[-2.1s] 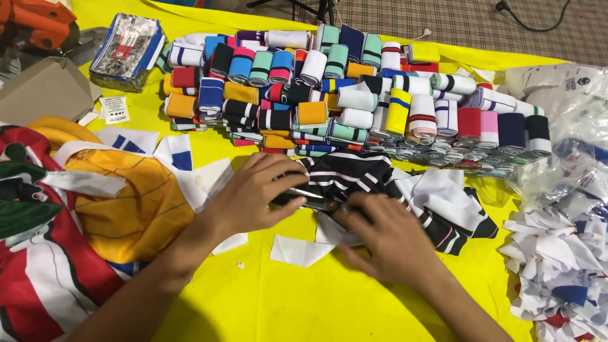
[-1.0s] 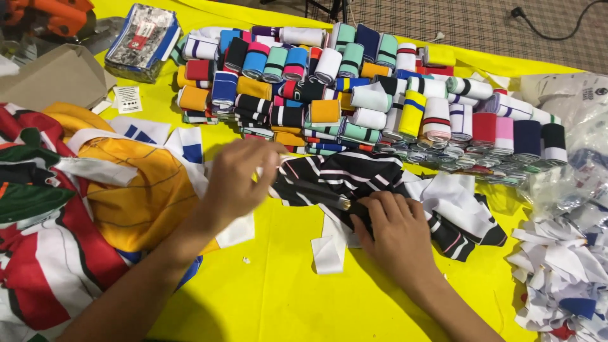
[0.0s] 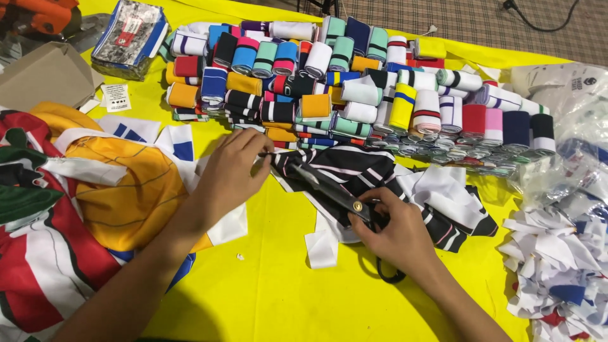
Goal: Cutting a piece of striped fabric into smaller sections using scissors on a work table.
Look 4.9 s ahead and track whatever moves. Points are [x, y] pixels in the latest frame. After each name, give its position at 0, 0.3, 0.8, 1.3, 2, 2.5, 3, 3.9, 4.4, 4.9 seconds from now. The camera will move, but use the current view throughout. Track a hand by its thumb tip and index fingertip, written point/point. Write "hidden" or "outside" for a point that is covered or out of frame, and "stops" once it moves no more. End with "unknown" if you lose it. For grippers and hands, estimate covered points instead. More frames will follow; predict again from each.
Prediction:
large black scissors: [357, 206] [361, 200] [364, 201] [359, 203] [354, 205] [361, 203] [356, 215] [355, 205] [356, 215] [361, 219]
left hand: [270, 161]/[272, 155] [328, 281]/[327, 244] [333, 244]/[333, 236] [336, 230]/[339, 225] [330, 233]/[328, 228] [325, 211]/[329, 206] [330, 215]/[310, 172] [316, 216]/[328, 214] [281, 173]/[284, 167] [284, 176]/[291, 175]
right hand: [354, 218]/[361, 199] [355, 212]/[367, 194] [357, 210]/[369, 195] [350, 215]/[366, 200] [348, 216]/[361, 204] [352, 211]/[362, 200] [347, 229]/[351, 228] [352, 217]/[360, 203] [345, 227]/[348, 222] [348, 226]/[341, 213]

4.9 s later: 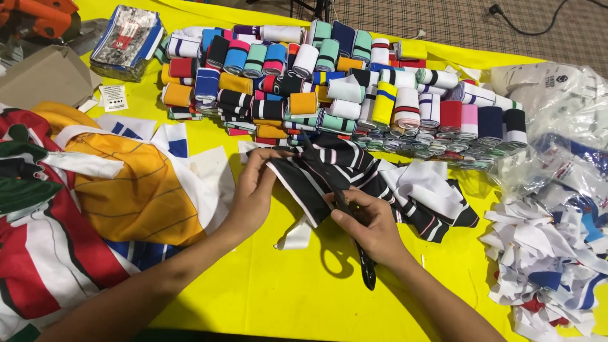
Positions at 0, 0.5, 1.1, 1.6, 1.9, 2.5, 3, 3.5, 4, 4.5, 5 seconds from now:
large black scissors: [344, 204] [345, 200] [347, 199] [339, 206] [337, 212] [343, 201] [346, 200] [343, 209] [346, 197] [315, 206] [296, 188]
left hand: [271, 165]/[279, 164] [280, 179]/[279, 156] [296, 188]/[308, 178] [294, 185]/[291, 154] [312, 199]/[311, 165] [299, 182]/[295, 156] [289, 172]/[293, 149] [304, 187]/[304, 161] [301, 203]/[314, 186] [306, 185]/[313, 189] [282, 171]/[284, 193]
right hand: [332, 212]/[326, 200] [338, 213]/[331, 190] [339, 209]/[332, 185] [334, 216]/[323, 202] [334, 219]/[323, 205] [337, 217]/[326, 197] [340, 211]/[329, 196] [336, 224]/[322, 205] [336, 210]/[335, 189] [313, 223]/[324, 197] [324, 242]/[330, 206]

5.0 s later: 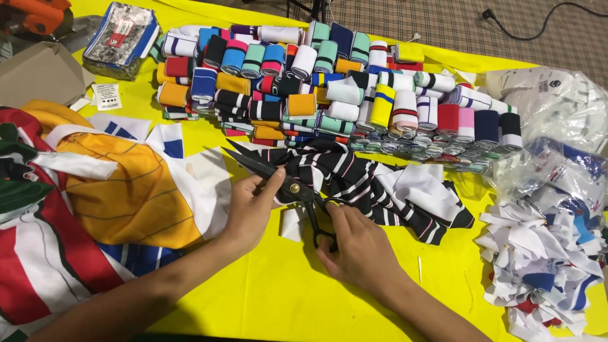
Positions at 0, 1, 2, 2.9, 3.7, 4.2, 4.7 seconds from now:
large black scissors: [295, 188] [384, 169] [347, 162] [370, 162] [377, 153] [389, 153] [369, 153]
black striped fabric with white edges: [359, 181] [360, 178] [370, 182] [374, 186] [356, 180] stops
left hand: [281, 171]/[283, 193] [301, 192]/[298, 169] [313, 193]/[312, 175] [309, 196]/[318, 170] [321, 208]/[337, 238] [312, 199]/[277, 174] [330, 224]/[309, 219]
right hand: [322, 242]/[328, 206] [338, 190]/[351, 189] [321, 206]/[338, 197] [329, 205]/[341, 198] [346, 215]/[348, 202] [354, 204]/[359, 194] [338, 199]/[342, 180]

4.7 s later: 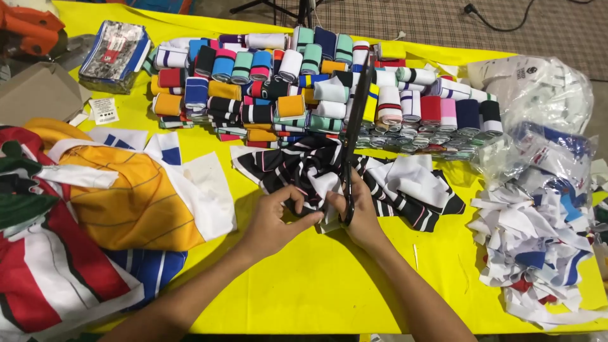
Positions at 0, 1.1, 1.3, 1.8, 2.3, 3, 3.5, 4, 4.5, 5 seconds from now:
large black scissors: [350, 147] [341, 166] [334, 172] [319, 198] [310, 207] [322, 206] [322, 236] [322, 243] [315, 253] [312, 255]
black striped fabric with white edges: [342, 173] [351, 177] [348, 181] [349, 179] [348, 179] [347, 183] [354, 194] [349, 191] stops
left hand: [318, 217]/[298, 214] [290, 184]/[283, 163] [295, 183]/[288, 160] [288, 162]/[276, 136] [279, 158]/[271, 136] [276, 152]/[271, 132] [283, 187]/[264, 170] [272, 178]/[268, 165] [274, 178]/[279, 172] [277, 188]/[267, 171]
right hand: [324, 192]/[327, 175] [329, 222]/[328, 214] [344, 224]/[323, 219] [341, 228]/[312, 237] [325, 240]/[310, 256] [356, 229]/[327, 254] [344, 257]/[321, 283] [349, 266]/[326, 294] [337, 280]/[327, 314] [322, 281]/[321, 310]

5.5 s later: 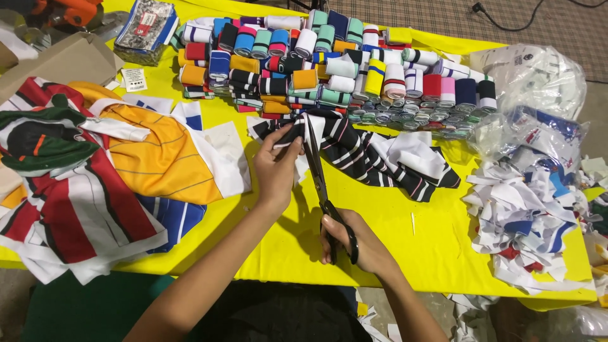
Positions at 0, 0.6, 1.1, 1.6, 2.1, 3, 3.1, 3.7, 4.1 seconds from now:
large black scissors: [321, 192] [324, 176] stops
black striped fabric with white edges: [353, 152] [354, 149] [357, 148] [356, 148] [356, 149] [354, 147] [353, 147] [357, 145] [354, 140]
left hand: [302, 141]/[292, 127] [304, 123]/[294, 117] [308, 128]/[292, 117] [311, 133]/[295, 117] [311, 136]/[297, 119] [312, 136]/[297, 118] [311, 138]/[296, 121] [314, 134]/[300, 112] [316, 135]/[302, 114]
right hand: [319, 217]/[317, 243] [325, 198]/[320, 222] [327, 200]/[319, 224] [327, 205]/[320, 224] stops

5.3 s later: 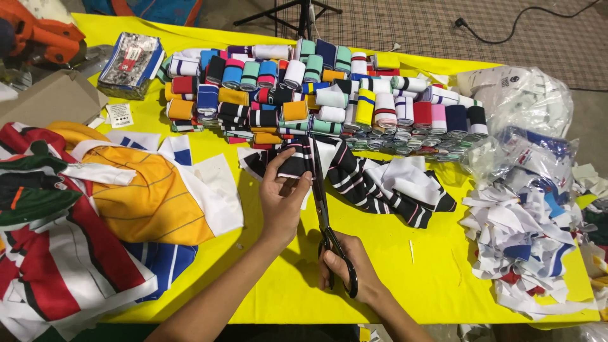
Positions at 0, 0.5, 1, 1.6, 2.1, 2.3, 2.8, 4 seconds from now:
left hand: [310, 174]/[293, 151] [312, 175]/[296, 151] [312, 176]/[295, 152] [313, 177]/[297, 153] [313, 176]/[296, 153] [314, 178]/[298, 155] [314, 180]/[298, 155] [292, 156]/[279, 133]

